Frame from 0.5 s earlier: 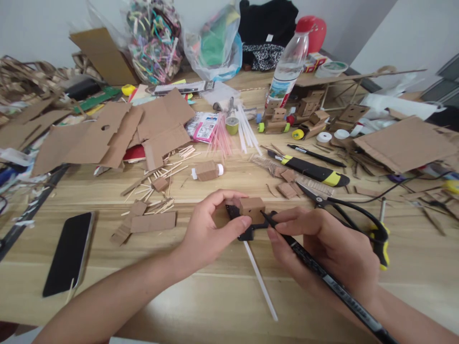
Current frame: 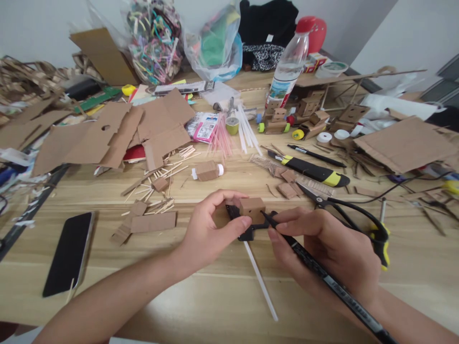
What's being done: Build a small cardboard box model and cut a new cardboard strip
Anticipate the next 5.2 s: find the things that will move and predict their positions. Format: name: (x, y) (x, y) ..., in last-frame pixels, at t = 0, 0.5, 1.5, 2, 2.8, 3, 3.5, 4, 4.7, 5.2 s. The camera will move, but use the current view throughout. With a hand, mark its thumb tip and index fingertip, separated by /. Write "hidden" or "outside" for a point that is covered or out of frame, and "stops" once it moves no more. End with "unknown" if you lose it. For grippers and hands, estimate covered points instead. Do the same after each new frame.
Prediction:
long black marker: (327, 278) (315, 281) (314, 282) (314, 282) (325, 284) (321, 285) (315, 287) stops
right hand: (273, 225)/(284, 242) (272, 231)/(280, 255) (268, 229)/(275, 251) (270, 231)/(276, 253) (274, 233)/(283, 254) (272, 234)/(281, 254) (267, 232)/(275, 251) stops

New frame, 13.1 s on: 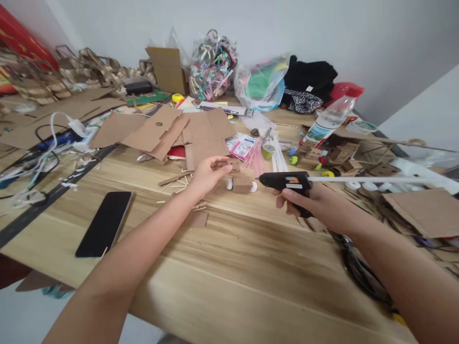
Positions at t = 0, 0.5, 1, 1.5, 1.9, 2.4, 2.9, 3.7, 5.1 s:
black hot glue gun: (288, 183) (279, 175) (269, 178) (264, 170) (258, 169) (254, 168) (256, 169) (257, 171) (263, 172)
right hand: (275, 190)/(278, 205) (266, 181)/(273, 200) (255, 180)/(263, 195) (253, 175)/(280, 196) (245, 173)/(276, 190) (239, 177)/(274, 189) (246, 175)/(278, 193) (247, 178)/(268, 193) (255, 178)/(283, 193)

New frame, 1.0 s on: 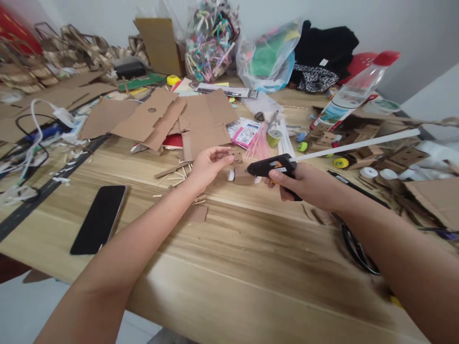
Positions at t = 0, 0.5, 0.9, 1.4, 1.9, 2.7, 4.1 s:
black hot glue gun: (276, 169) (271, 160) (263, 159) (258, 158) (260, 158) (261, 162) (269, 162)
right hand: (259, 171)/(267, 186) (256, 165)/(287, 188) (248, 163)/(282, 182) (240, 168)/(280, 181) (248, 166)/(285, 185) (249, 169)/(273, 185) (258, 168)/(291, 185)

